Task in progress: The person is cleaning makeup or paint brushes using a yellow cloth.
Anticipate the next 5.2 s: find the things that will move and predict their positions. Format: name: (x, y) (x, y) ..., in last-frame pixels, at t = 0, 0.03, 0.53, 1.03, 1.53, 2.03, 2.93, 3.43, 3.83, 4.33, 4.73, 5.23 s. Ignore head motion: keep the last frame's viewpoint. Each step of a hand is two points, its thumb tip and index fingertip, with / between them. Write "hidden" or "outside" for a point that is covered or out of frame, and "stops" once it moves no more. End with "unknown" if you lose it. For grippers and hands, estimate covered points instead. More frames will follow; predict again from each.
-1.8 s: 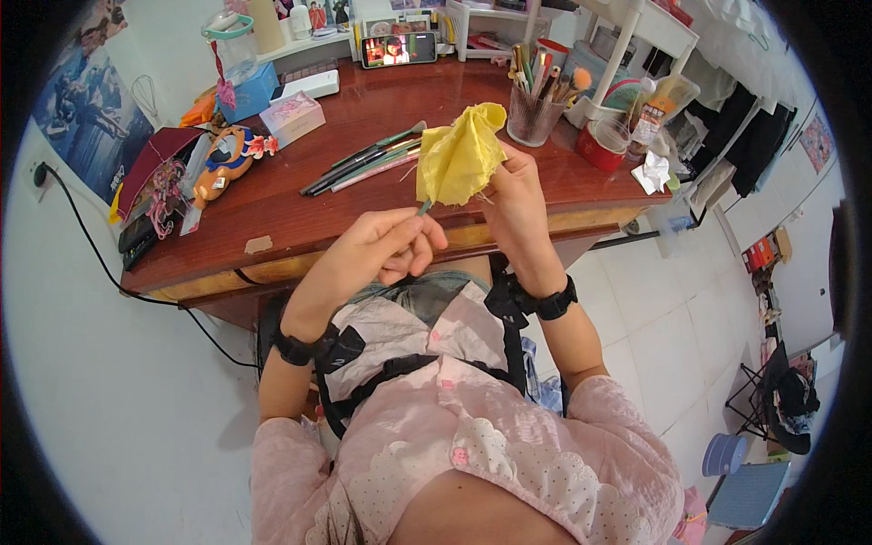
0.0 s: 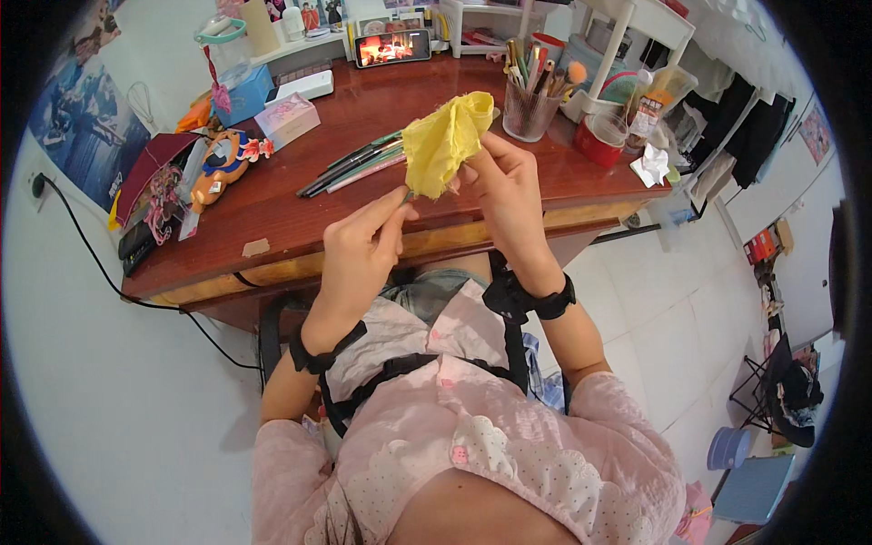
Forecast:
yellow cloth: (443, 143) (445, 142) (428, 163) (391, 187) (384, 220) (389, 257) (390, 259) (376, 264) (390, 266) (379, 256) (389, 262) (397, 264)
green-handled makeup brush: (409, 196) (412, 198) (456, 146) (421, 169) (408, 175) (370, 201) (347, 208) (341, 207) (369, 210) (357, 203) (359, 205) (366, 206)
left hand: (398, 203)/(404, 181) (399, 202)/(404, 182) (412, 222)/(426, 212) (401, 200)/(382, 170) (359, 171)/(377, 153) (367, 204)/(377, 201) (301, 181)/(308, 168) (366, 216)/(363, 205) (367, 212)/(386, 195) (370, 212)/(375, 200) (373, 216)/(376, 194) (373, 223)/(383, 195)
right hand: (469, 135)/(443, 138) (469, 135)/(444, 138) (447, 152)/(429, 157) (414, 183)/(409, 181) (408, 204)/(409, 204) (396, 236)/(396, 227) (401, 232)/(407, 222) (392, 239)/(399, 226) (396, 235)/(401, 225) (395, 228)/(395, 216) (395, 234)/(395, 226) (396, 234)/(400, 230)

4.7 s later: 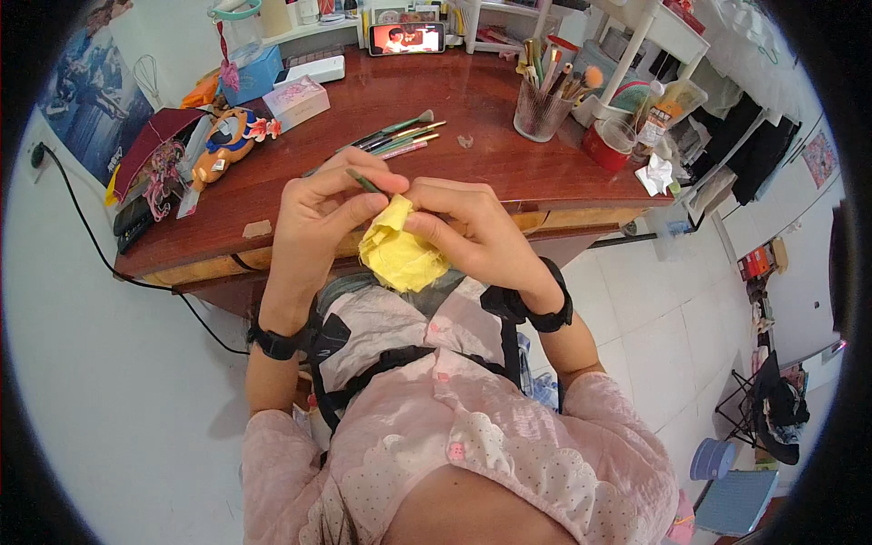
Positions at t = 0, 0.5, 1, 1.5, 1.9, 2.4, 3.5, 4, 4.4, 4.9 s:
yellow cloth: (401, 249) (408, 251) (409, 252) (403, 247) (407, 245) (402, 242) (398, 221) (405, 227) (420, 233) (416, 227)
green-handled makeup brush: (373, 188) (381, 190) (367, 186) (345, 173) (341, 169) (315, 175) (350, 171) (353, 168) (371, 172) (355, 158)
left hand: (388, 200)/(393, 179) (386, 208)/(399, 181) (388, 212)/(397, 185) (378, 195)/(382, 184) (375, 192)/(384, 176) (365, 188)/(368, 172) (356, 152)/(369, 171) (361, 155)/(377, 174) (370, 157)/(388, 178) (373, 148)/(382, 172)
right hand: (408, 220)/(409, 213) (411, 220)/(413, 217) (412, 222)/(414, 221) (411, 221)/(414, 215) (415, 217)/(415, 213) (415, 213)/(413, 204) (427, 216)/(412, 188) (428, 208)/(409, 196) (440, 210)/(422, 203) (439, 217)/(422, 204)

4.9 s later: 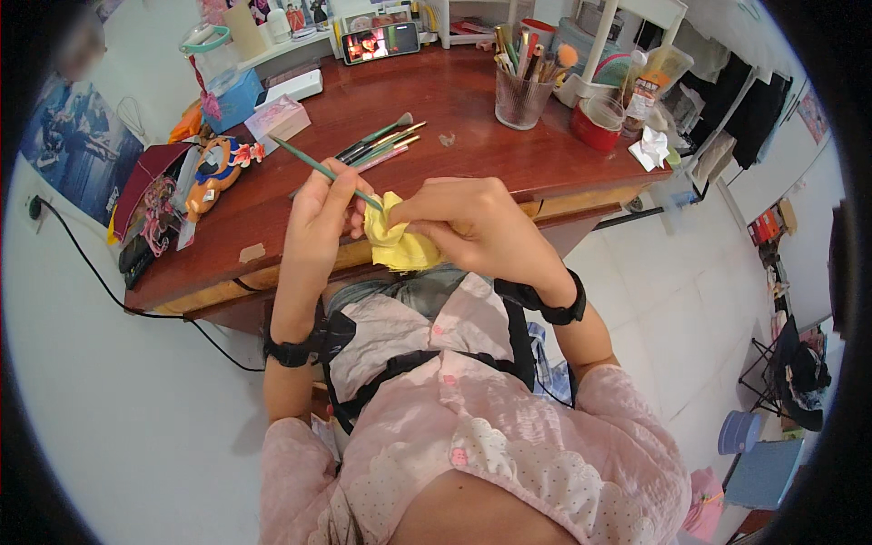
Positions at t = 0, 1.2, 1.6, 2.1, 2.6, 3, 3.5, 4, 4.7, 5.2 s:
yellow cloth: (396, 237) (508, 211) (504, 204) (476, 178) (432, 199) (424, 217) (413, 208) (411, 201) (480, 132) (463, 145)
green-handled makeup brush: (331, 174) (514, 58) hidden hidden hidden hidden hidden hidden hidden hidden
left hand: (347, 163)/(360, 185) (519, 64)/(517, 53) (529, 59)/(522, 53) (461, 115)/(478, 132) (407, 191)/(412, 182) (403, 191)/(410, 194) (389, 189)/(389, 193) (378, 175)/(383, 172) (347, 181)/(341, 174) (364, 179)/(362, 180)
right hand: (419, 223)/(399, 213) (512, 186)/(501, 175) (507, 178)/(499, 166) (496, 151)/(487, 136) (455, 168)/(431, 167) (445, 187)/(436, 198) (423, 195)/(421, 156) (418, 206)/(405, 179) (484, 118)/(476, 113) (454, 139)/(451, 130)

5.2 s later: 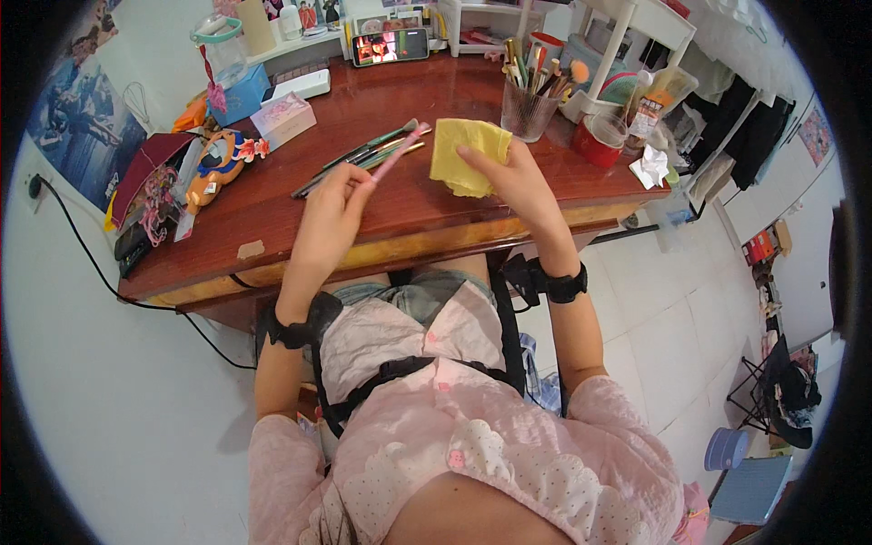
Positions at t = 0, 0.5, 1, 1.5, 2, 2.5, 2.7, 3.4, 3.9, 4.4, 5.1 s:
yellow cloth: (467, 155) (451, 142) (439, 207) (434, 233) (432, 246) (434, 247) (434, 240) (422, 189) (424, 178) stops
pink-handled makeup brush: (388, 162) (420, 165) (370, 210) hidden hidden hidden hidden (393, 230) (380, 226) (396, 201) (390, 211)
left hand: (368, 184)/(365, 184) (384, 193)/(385, 188) (367, 208)/(365, 206) (376, 221)/(377, 210) (371, 226)/(382, 223) (378, 228)/(387, 229) (380, 223)/(389, 224) (393, 212)/(406, 243) (397, 211)/(393, 192) (384, 208)/(387, 183) (398, 201)/(401, 184)
right hand: (460, 149)/(456, 140) (510, 105)/(464, 106) (463, 165)/(427, 148) (438, 198)/(424, 212) (441, 206)/(421, 215) (444, 208)/(419, 215) (445, 200)/(421, 207) (439, 176)/(429, 166) (442, 153)/(431, 157) (461, 144)/(431, 156) (447, 151)/(432, 154)

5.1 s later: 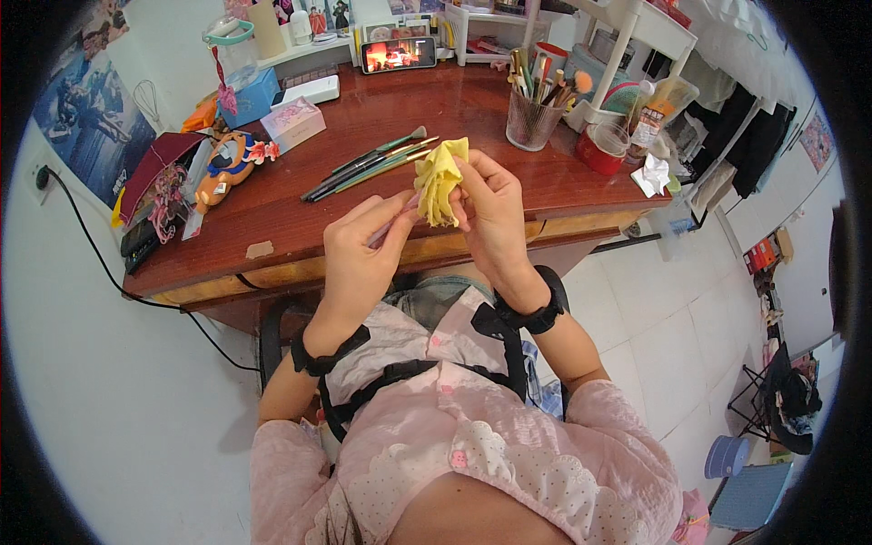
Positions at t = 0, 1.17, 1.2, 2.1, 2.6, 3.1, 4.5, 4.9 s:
pink-handled makeup brush: (402, 213) (400, 216) (400, 219) (410, 208) (417, 209) (422, 209) (471, 160) (474, 153)
left hand: (407, 205)/(410, 189) (404, 213)/(397, 200) (408, 213)/(403, 201) (415, 216)/(417, 204) (412, 211)/(423, 211) (415, 224)/(424, 202) (415, 216)/(414, 202) (417, 227)/(422, 208)
right hand: (455, 157)/(440, 160) (446, 163)/(430, 172) (448, 159)/(432, 169) (454, 155)/(434, 168) (460, 154)/(443, 173) (478, 143)/(447, 161) (454, 158)/(433, 180) (466, 152)/(443, 169)

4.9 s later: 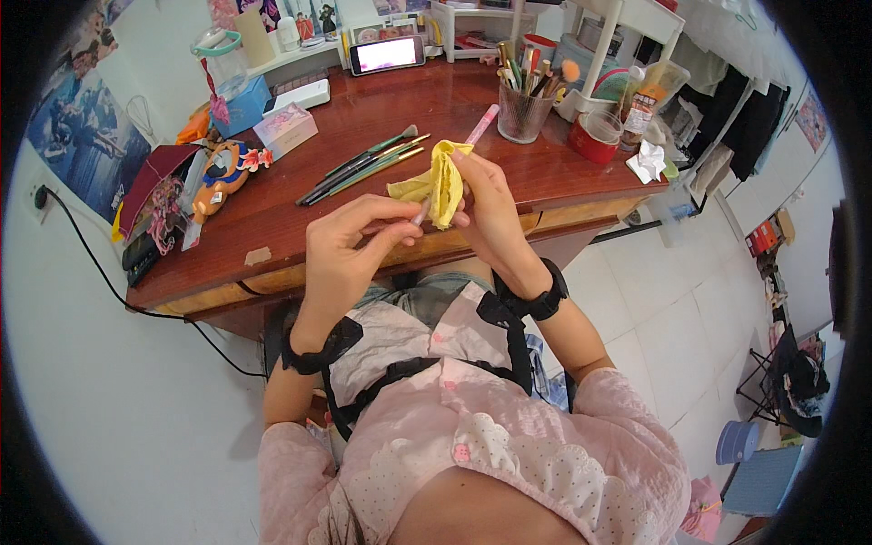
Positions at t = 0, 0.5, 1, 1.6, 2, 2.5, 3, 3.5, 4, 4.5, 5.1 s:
yellow cloth: (439, 183) (417, 206) (408, 232) (488, 129) (493, 128) (510, 127) (483, 159) (495, 182) (497, 182) (498, 167) (590, 128)
pink-handled makeup brush: (463, 149) (443, 150) (381, 164) (465, 88) (465, 87) (481, 84) (459, 146) (450, 164) (443, 161) (464, 112) (485, 66)
left hand: (410, 225)/(414, 207) (405, 215)/(398, 175) (388, 176)/(399, 167) (403, 94)/(400, 96) (358, 71)/(372, 51) (396, 77)/(406, 65) (440, 146)/(447, 129) (446, 161)/(438, 160) (437, 161)/(430, 164) (435, 149)/(435, 147) (461, 57)/(470, 48)
right hand: (455, 149)/(433, 166) (422, 173)/(404, 191) (400, 213)/(407, 215) (494, 115)/(497, 112) (501, 115)/(503, 114) (521, 115)/(522, 110) (491, 143)/(491, 141) (498, 155)/(480, 159) (499, 152)/(474, 143) (511, 135)/(483, 128) (620, 120)/(592, 101)

